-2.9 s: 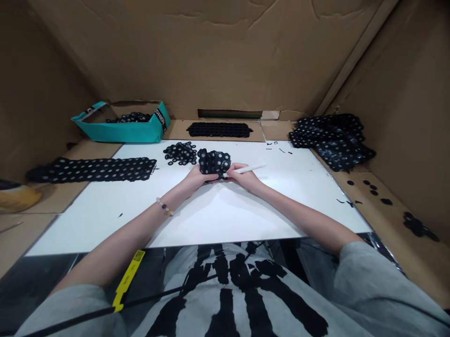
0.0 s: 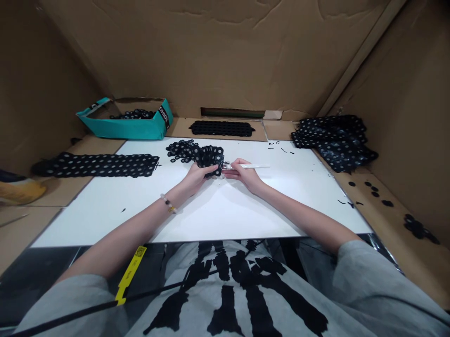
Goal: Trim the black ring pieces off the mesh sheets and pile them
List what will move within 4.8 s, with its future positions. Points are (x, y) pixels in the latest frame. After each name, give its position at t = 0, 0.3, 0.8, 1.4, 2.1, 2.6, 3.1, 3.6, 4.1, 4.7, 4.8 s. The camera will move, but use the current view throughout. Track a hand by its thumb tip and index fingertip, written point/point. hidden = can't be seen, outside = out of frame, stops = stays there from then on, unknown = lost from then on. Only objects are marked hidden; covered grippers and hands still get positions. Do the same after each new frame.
black rubber mesh sheet of rings: (212, 158) (212, 158) (214, 159) (215, 160) (211, 157) (217, 161) (214, 160) (194, 179) (203, 184) stops
white pen-shaped trimming tool: (250, 167) (248, 167) (248, 168) (245, 173) (256, 159) (251, 162) stops
left hand: (221, 167)/(217, 165) (222, 167)/(217, 163) (223, 175)/(219, 166) (223, 175)/(218, 166) (221, 169)/(215, 163) (225, 174)/(222, 166) (198, 156)/(193, 152) (158, 175)/(153, 172) (217, 169)/(218, 161) (227, 165)/(229, 167) (223, 161)/(224, 163)
right hand: (228, 164)/(233, 169) (226, 167)/(232, 171) (226, 169)/(231, 173) (226, 172)/(229, 175) (241, 161)/(238, 159) (229, 165)/(228, 168) (241, 157)/(242, 157) (228, 176)/(230, 175) (230, 171)/(228, 173) (229, 173)/(231, 177) (230, 172)/(232, 177)

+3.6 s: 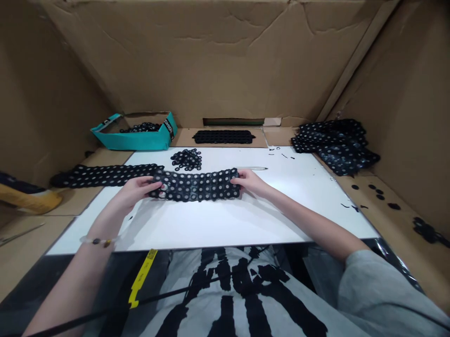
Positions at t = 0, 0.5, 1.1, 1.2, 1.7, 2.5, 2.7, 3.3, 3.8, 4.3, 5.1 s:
black rubber mesh sheet of rings: (197, 186) (205, 191) (204, 191) (203, 190) (201, 189) (203, 193) (202, 187) (203, 191) (206, 194) (206, 194) (207, 190)
left hand: (163, 184)/(159, 181) (218, 176)/(219, 169) (229, 172)/(230, 174) (224, 168)/(226, 170) (188, 148)/(188, 151) (229, 176)/(228, 175) (208, 159)/(210, 162) (227, 177)/(225, 177) (230, 185)/(227, 178) (228, 182)/(225, 178) unknown

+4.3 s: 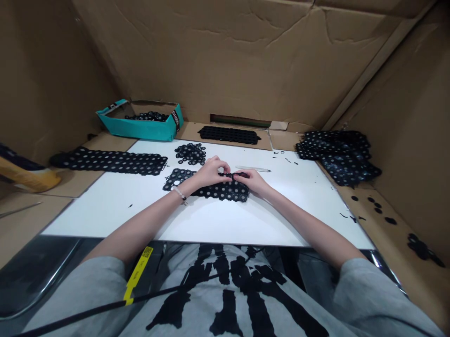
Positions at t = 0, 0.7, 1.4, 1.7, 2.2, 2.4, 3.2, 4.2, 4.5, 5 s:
black rubber mesh sheet of rings: (209, 189) (210, 185) (216, 191) (214, 191) (215, 188) (215, 188) (218, 193) (225, 190) stops
right hand: (233, 177)/(231, 178) (235, 180)/(239, 184) (232, 180)/(231, 182) (232, 177)/(231, 181) (233, 181)/(237, 185) (233, 180)/(235, 184) (231, 181)/(229, 183) (236, 180)/(236, 184) (236, 179)/(233, 180) (232, 178)/(232, 182)

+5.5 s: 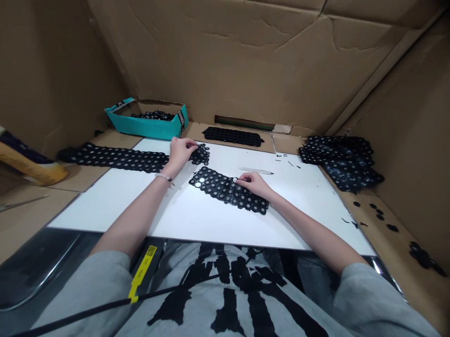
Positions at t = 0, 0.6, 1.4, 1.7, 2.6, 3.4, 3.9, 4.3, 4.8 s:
left hand: (199, 145)/(200, 147) (234, 178)/(232, 180) (202, 144)/(201, 147) (214, 152)/(218, 149) (236, 182)/(234, 178) unknown

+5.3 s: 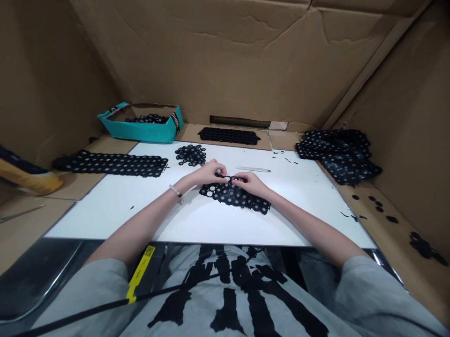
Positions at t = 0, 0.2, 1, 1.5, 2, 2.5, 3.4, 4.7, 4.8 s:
left hand: (228, 183)/(225, 179) (224, 179)/(223, 174) (187, 145)/(187, 146) (223, 179)/(221, 175) (193, 148)/(192, 147) (195, 148)/(195, 148) (200, 155)/(199, 153) (210, 178)/(220, 173) (210, 177)/(220, 172)

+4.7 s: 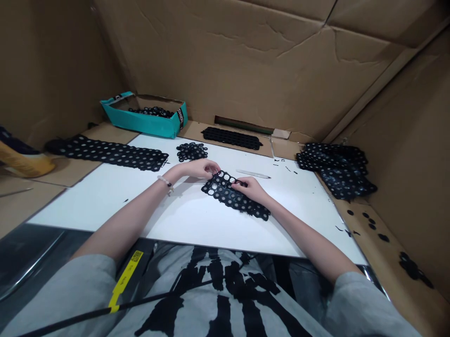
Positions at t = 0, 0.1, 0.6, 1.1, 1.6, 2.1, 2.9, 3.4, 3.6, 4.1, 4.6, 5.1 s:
left hand: (210, 178)/(221, 175) (210, 177)/(220, 173) (190, 149)/(189, 147) (214, 162)/(212, 162) (222, 182)/(223, 179) (219, 178)/(220, 181) (191, 146)/(188, 146) (230, 186)/(230, 180) (227, 182)/(228, 179) (226, 183)/(226, 182) (190, 142)/(186, 139) (210, 155)/(207, 153)
right hand: (231, 185)/(232, 188) (231, 185)/(232, 188) (232, 187)/(238, 192) (232, 184)/(235, 189) (232, 184)/(234, 188) (232, 185)/(233, 187) (232, 186)/(242, 190) stops

